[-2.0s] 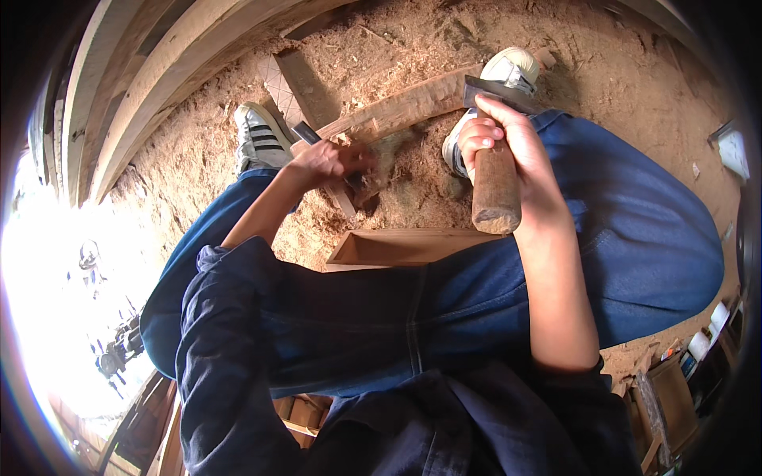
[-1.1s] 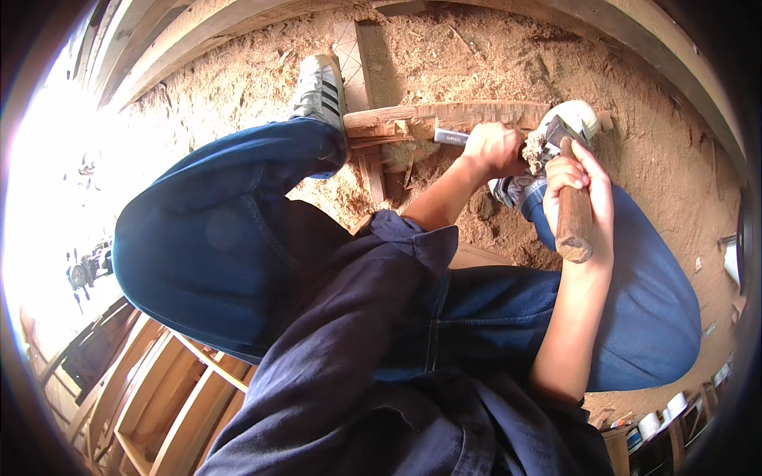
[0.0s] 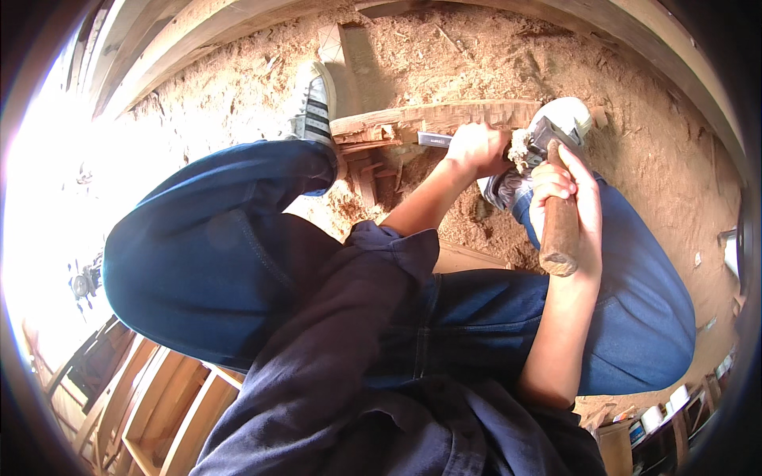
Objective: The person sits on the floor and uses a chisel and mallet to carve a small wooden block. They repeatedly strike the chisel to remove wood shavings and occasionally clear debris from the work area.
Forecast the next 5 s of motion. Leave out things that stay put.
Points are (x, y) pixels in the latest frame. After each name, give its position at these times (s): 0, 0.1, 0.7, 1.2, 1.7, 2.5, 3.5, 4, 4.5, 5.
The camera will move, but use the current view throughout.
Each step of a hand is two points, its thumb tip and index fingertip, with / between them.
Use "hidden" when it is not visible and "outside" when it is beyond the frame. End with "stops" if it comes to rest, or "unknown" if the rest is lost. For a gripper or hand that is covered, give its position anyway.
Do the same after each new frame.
steel chisel with frayed wooden handle: (473, 144) (471, 142) (475, 141) (470, 136) (468, 133) stops
metal-headed mallet with wooden handle: (558, 196) (558, 193) (539, 207) (532, 207) (525, 202) (569, 196) (555, 191) (543, 188) (532, 192) (595, 188)
left hand: (509, 166)/(496, 149) (509, 166)/(495, 149) (512, 157)/(499, 144) (511, 152)/(496, 138) (501, 143)/(494, 134) (497, 139)/(490, 132) (497, 138)/(490, 131) (493, 138)/(489, 132) (495, 136)/(490, 130) (498, 133)/(490, 126)
right hand: (563, 148)/(570, 169) (562, 147)/(569, 169) (544, 170)/(542, 184) (535, 172)/(532, 187) (528, 169)/(528, 186) (577, 157)/(571, 174) (550, 154)/(551, 166) (531, 157)/(537, 168) (530, 163)/(533, 174) (595, 150)/(599, 167)

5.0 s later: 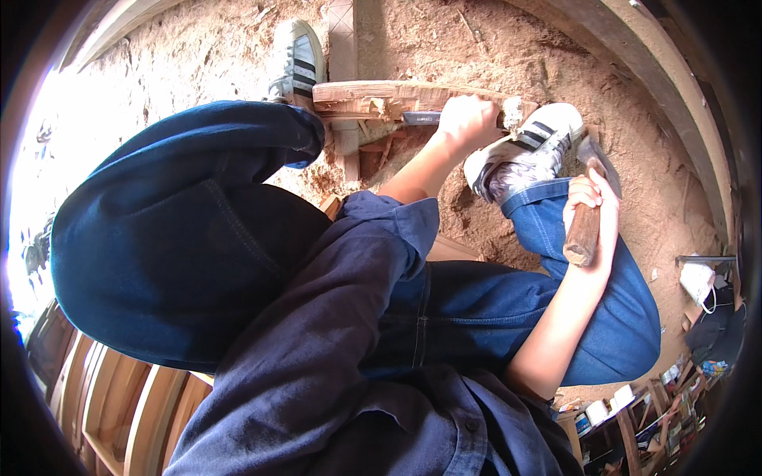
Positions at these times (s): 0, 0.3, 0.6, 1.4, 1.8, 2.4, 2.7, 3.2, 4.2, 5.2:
steel chisel with frayed wooden handle: (462, 117) (460, 118) (461, 115) (458, 112) (460, 114) (460, 110) (462, 113) (453, 111) (449, 107) (466, 117)
metal-headed mallet with wooden handle: (588, 200) (564, 189) (541, 197) (563, 194) (532, 182) (545, 183) (643, 206) (557, 182) (539, 172) (548, 183)
left hand: (494, 128)/(486, 119) (493, 129)/(484, 123) (501, 129)/(486, 117) (496, 122)/(485, 114) (500, 128)/(485, 114) (494, 117)/(486, 111) (501, 124)/(485, 112) (491, 117)/(478, 107) (486, 114)/(469, 106) (490, 126)/(487, 124)
right hand: (594, 167)/(595, 182) (564, 155)/(555, 158) (538, 163)/(538, 171) (569, 156)/(568, 170) (526, 159)/(532, 168) (542, 156)/(546, 161) (645, 178)/(640, 195) (554, 156)/(555, 165) (529, 152)/(533, 151) (543, 160)/(548, 167)

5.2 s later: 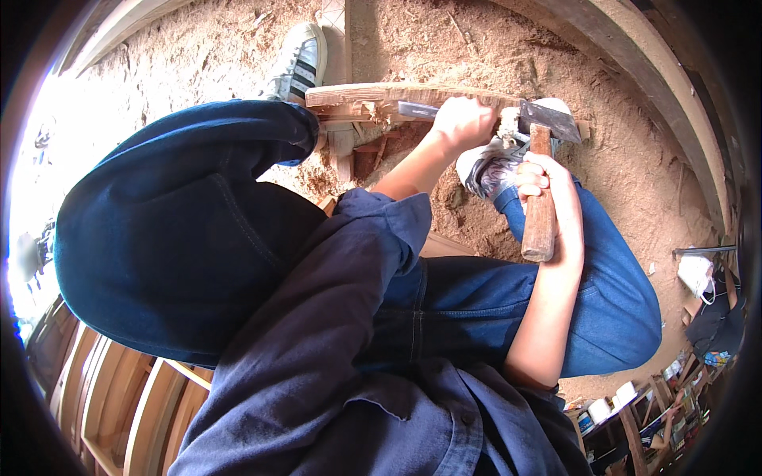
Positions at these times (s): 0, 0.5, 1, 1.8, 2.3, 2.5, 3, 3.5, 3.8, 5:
metal-headed mallet with wooden handle: (539, 176) (544, 177) (546, 197) (560, 211) (563, 198) (520, 183) (515, 193) (516, 186) (588, 196) (517, 188)
right hand: (533, 153)/(539, 160) (539, 153)/(542, 161) (549, 166)/(549, 177) (562, 179)/(558, 197) (552, 167)/(552, 178) (514, 160)/(518, 171) (509, 169)/(515, 179) (512, 162)/(512, 174) (587, 163)/(586, 181) (534, 172)/(533, 186)

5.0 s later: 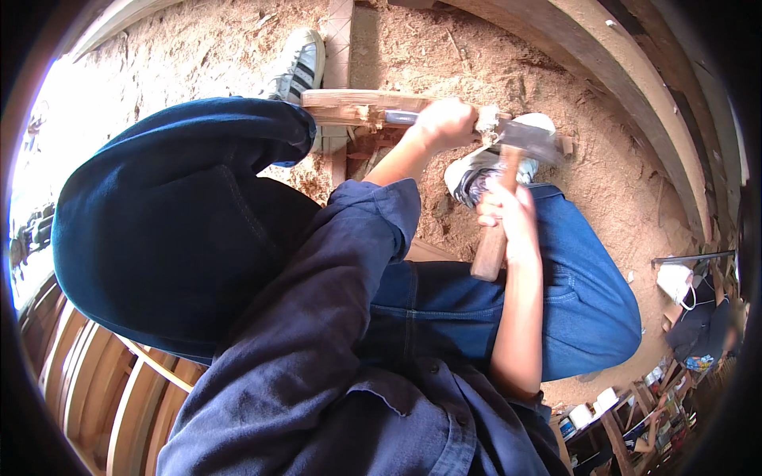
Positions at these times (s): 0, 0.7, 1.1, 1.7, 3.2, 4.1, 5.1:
metal-headed mallet with wooden handle: (502, 198) (513, 198) (523, 200) (601, 217) (498, 180) (527, 190) (526, 192)
left hand: (477, 138)/(464, 127) (476, 139)/(463, 126) (477, 136)/(462, 122) (472, 132)/(462, 121) (473, 130)/(459, 120) (478, 121)/(457, 98) (467, 138)/(460, 111)
right hand: (518, 183)/(518, 196) (507, 178)/(512, 186) (519, 177)/(520, 183) (590, 195)/(591, 205) (502, 168)/(507, 171) (525, 167)/(530, 179) (526, 167)/(531, 177)

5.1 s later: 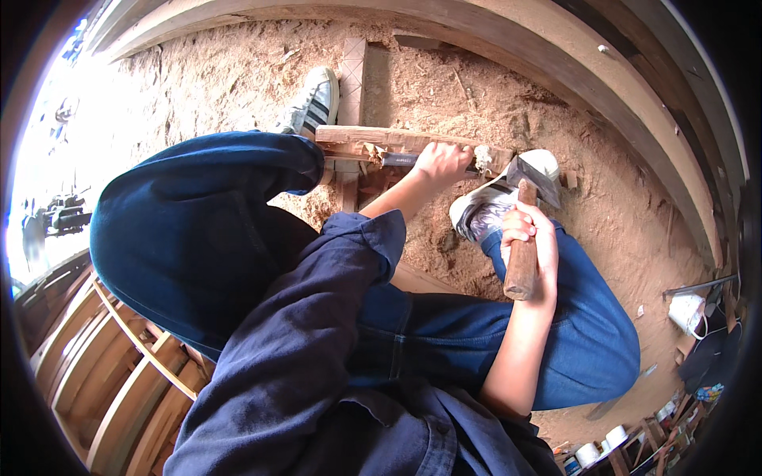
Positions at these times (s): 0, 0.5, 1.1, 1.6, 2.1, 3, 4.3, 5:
steel chisel with frayed wooden handle: (437, 161) (449, 174) (428, 163) (434, 163) (429, 159) (446, 169) (444, 161) (434, 164)
left hand: (474, 175)/(468, 149) (471, 186)/(472, 174) (454, 184)/(455, 166) (465, 182)/(460, 158) (465, 178)/(458, 158) (476, 190)/(471, 169) (475, 185)/(469, 160) (465, 187)/(459, 161)

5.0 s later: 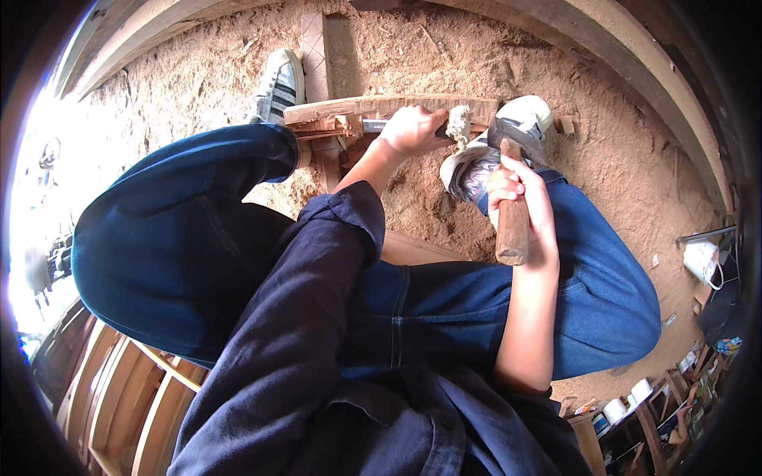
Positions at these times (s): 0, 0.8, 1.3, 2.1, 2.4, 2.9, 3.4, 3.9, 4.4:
metal-headed mallet with wooden handle: (512, 188) (511, 200) (485, 188) (556, 184) (485, 180) (481, 177) (507, 182) (514, 184) (503, 185)
left hand: (451, 146)/(441, 119) (451, 140)/(443, 118) (444, 125)/(436, 118) (455, 127)/(440, 111) (449, 121)/(439, 109) (445, 115)/(437, 106) (448, 119)/(438, 109) (449, 123)/(442, 112) (446, 129)/(442, 117)
right hand: (508, 155)/(514, 170) (507, 169)/(508, 182) (475, 163)/(479, 171) (559, 154)/(559, 162) (472, 162)/(478, 164) (466, 166)/(469, 166) (496, 164)/(497, 173) (507, 163)/(515, 171) (494, 164)/(502, 172)

